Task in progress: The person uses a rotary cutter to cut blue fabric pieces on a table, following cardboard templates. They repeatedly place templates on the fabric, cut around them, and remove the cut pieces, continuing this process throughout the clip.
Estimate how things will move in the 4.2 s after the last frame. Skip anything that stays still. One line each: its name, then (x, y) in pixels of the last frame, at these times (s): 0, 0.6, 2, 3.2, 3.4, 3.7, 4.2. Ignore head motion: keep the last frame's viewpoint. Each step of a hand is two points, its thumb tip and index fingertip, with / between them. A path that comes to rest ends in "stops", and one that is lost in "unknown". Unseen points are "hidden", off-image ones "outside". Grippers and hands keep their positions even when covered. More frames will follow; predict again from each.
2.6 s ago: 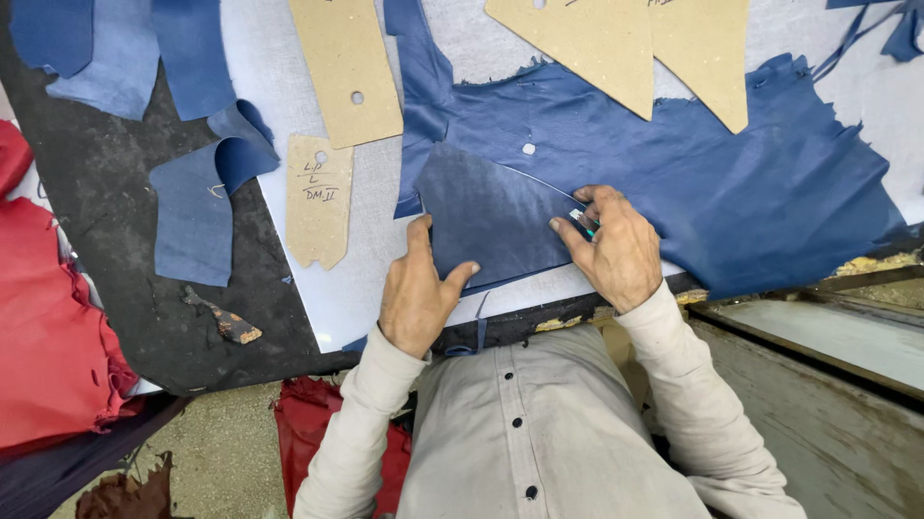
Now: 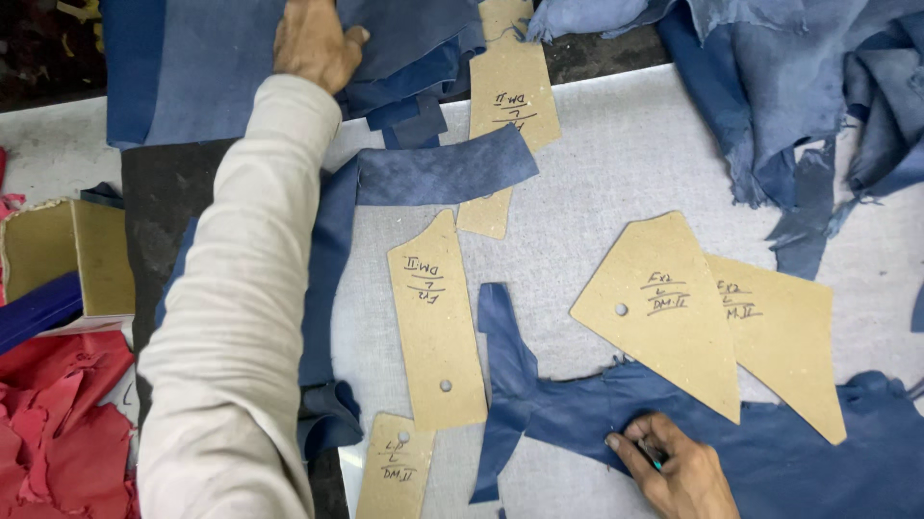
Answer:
teal-handled cutter: (651, 456) (699, 350) outside (854, 507) (870, 491) (896, 491) outside
large ragged blue leather hide: (751, 447) (751, 447) (730, 418) (584, 350) (575, 366) (585, 362) (567, 363)
curved cardboard template: (777, 334) (757, 301) hidden hidden hidden hidden hidden
left hand: (374, 24)/outside outside (532, 366)/(475, 323) outside outside outside outside
right hand: (611, 437)/(634, 435) (666, 354)/(741, 319) outside (829, 481)/(872, 466) (828, 463)/(901, 460) (889, 472)/(904, 463) (918, 496)/outside

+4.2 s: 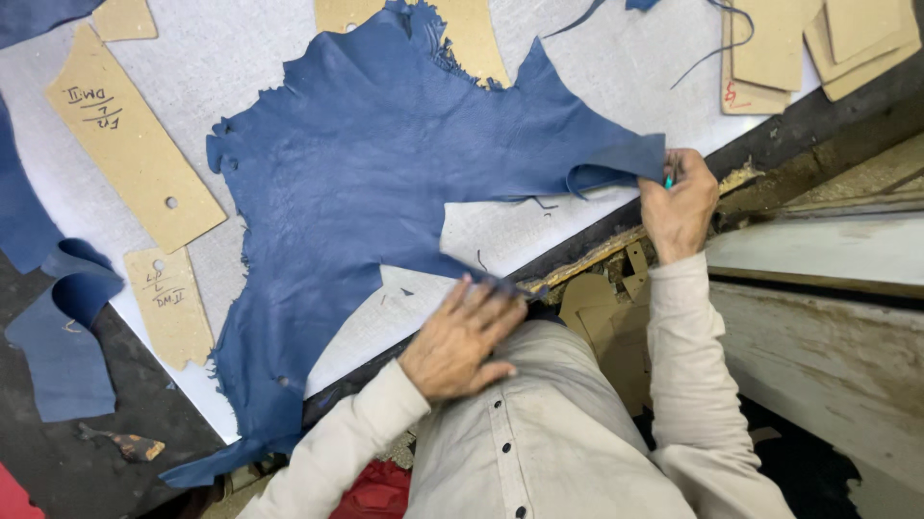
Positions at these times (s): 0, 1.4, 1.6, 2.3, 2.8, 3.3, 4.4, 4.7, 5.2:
teal-handled cutter: (668, 180) (695, 181) (691, 181) (740, 195) (728, 183) (580, 146) (660, 130) (675, 125) (661, 170)
large ragged blue leather hide: (361, 180) (378, 193) (389, 235) (416, 236) (419, 223) (424, 220) (388, 202) (387, 191) (385, 218)
left hand: (521, 374)/(519, 298) (272, 374)/(259, 381) (340, 440)/(321, 438) (599, 245)/(536, 165) (383, 219)/(310, 167) (358, 193)/(332, 187) (342, 251)/(283, 205) (480, 253)/(409, 181) (615, 253)/(587, 171)
right hand: (638, 156)/(657, 156) (682, 155)/(685, 147) (665, 147)/(678, 152) (723, 161)/(726, 167) (715, 199)/(734, 152) (558, 145)/(576, 131) (631, 131)/(654, 133) (645, 122)/(663, 124) (640, 144)/(647, 114)

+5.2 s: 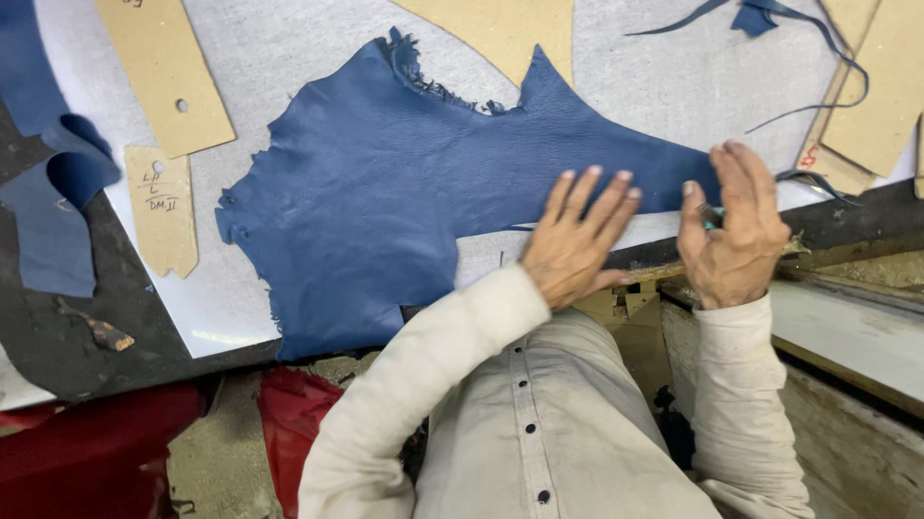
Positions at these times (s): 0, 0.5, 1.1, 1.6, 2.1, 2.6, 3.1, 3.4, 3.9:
teal-handled cutter: (710, 215) (777, 279) outside outside outside outside outside (887, 227) (693, 281)
wide rectangular cardboard template: hidden hidden outside outside outside outside outside (697, 245) (520, 290)
left hand: (631, 283)/(632, 190) (515, 232)/(526, 219) (477, 230)/(460, 211) (528, 173)/(454, 113) (622, 225)/(567, 150) (692, 231)/(667, 151) (741, 261)/(744, 188) (600, 269)/(531, 218) (418, 335)/(402, 283)
right hand: (698, 180)/(718, 150) (770, 251)/(806, 229) outside outside outside outside outside (829, 243)/(820, 230) (646, 282)/(648, 255)

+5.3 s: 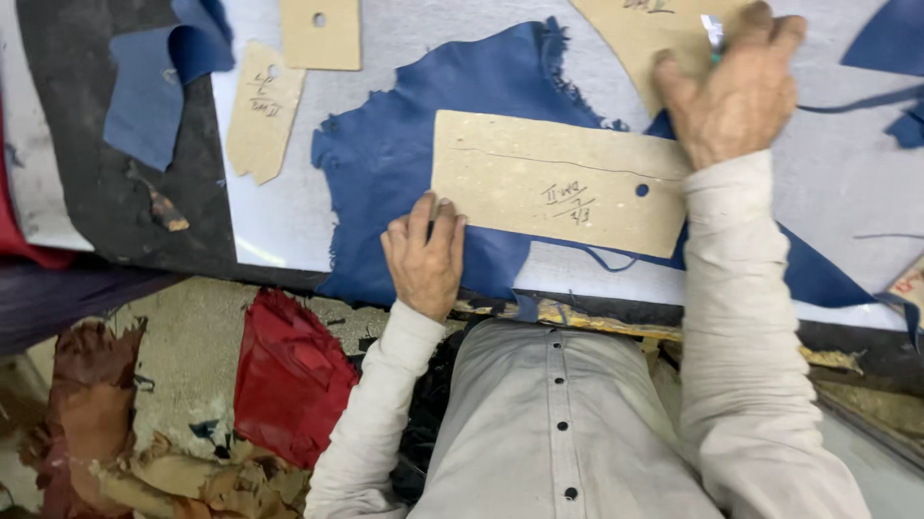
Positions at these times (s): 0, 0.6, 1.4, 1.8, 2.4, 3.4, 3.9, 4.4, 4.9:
teal-handled cutter: (715, 40) (687, 64) (681, 293) (686, 301) (666, 296) (498, 243) (745, 305) (712, 179) (665, 323)
curved cardboard template: (657, 32) outside hidden hidden hidden hidden hidden hidden hidden
wide rectangular cardboard template: (557, 183) (557, 181) (557, 178) (564, 182) (555, 183) (603, 191) (560, 193) (547, 178) (555, 189)
left hand: (461, 219)/(449, 204) (463, 219)/(453, 202) (455, 223)/(444, 206) (456, 223)/(447, 209) (441, 223)/(437, 210) (501, 173)/(584, 151) (469, 173)/(549, 168) (570, 206)/(640, 177) (570, 212)/(639, 183)
right hand: (668, 68)/(759, 7) (641, 79)/(744, 9) (664, 261)/(673, 237) (670, 266)/(673, 249) (663, 280)/(665, 248) (479, 255)/(461, 225) (671, 276)/(664, 257) (705, 199)/(725, 178) (660, 336)/(675, 309)

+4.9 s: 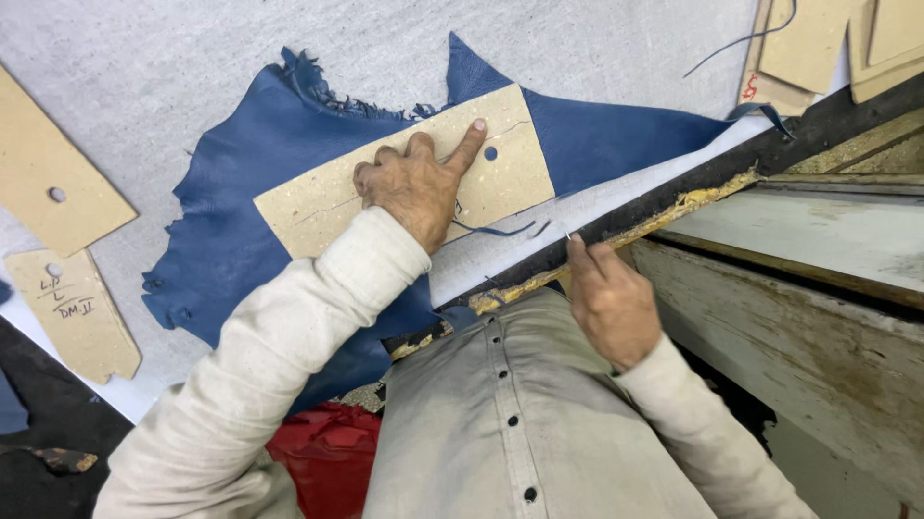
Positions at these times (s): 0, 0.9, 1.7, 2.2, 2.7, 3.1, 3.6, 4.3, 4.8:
teal-handled cutter: (575, 242) (377, 128) (577, 144) (458, 236) (364, 308) (508, 294) (560, 121) hidden hidden
wide rectangular cardboard template: (409, 185) (435, 181) (412, 187) (450, 179) (475, 180) (425, 185) (176, 86) (133, 123) (133, 123)
rectangular blue leather panel: hidden hidden hidden hidden hidden hidden (423, 185) (417, 142) hidden
left hand: (437, 196)/(477, 131) (502, 296)/(438, 214) (423, 270)/(393, 194) (431, 147)/(437, 103) (470, 119)/(467, 95) (385, 230)/(391, 142) (165, 161)/(60, 90) (346, 232)/(231, 168) (376, 231)/(259, 154)
right hand: (578, 256)/(575, 226) (310, 182)/(275, 172) (580, 150)/(575, 126) (313, 232)/(318, 227) (378, 341)/(369, 311) (490, 290)/(507, 255) (523, 133)/(559, 88) (468, 95)/(489, 78) (416, 137)/(440, 124)

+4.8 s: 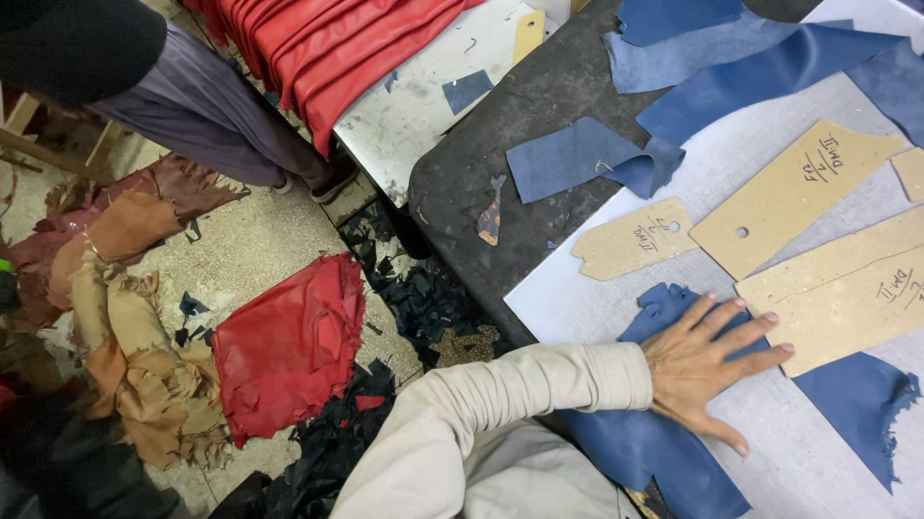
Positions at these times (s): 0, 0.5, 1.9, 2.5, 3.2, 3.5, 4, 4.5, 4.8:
large ragged blue leather hide: (650, 440) (682, 362) (671, 380) outside (706, 401) (712, 409) (726, 440) (708, 424) (736, 441)
left hand: (735, 458)/(783, 361) (665, 457)/(687, 439) (617, 303)/(627, 271) outside/(713, 496) (629, 320)/(618, 281) (615, 343)/(616, 287) (667, 469)/(704, 384) outside (672, 473)/(715, 388)
right hand: (774, 448)/(793, 468) (727, 407)/(744, 431) outside outside outside outside outside outside outside

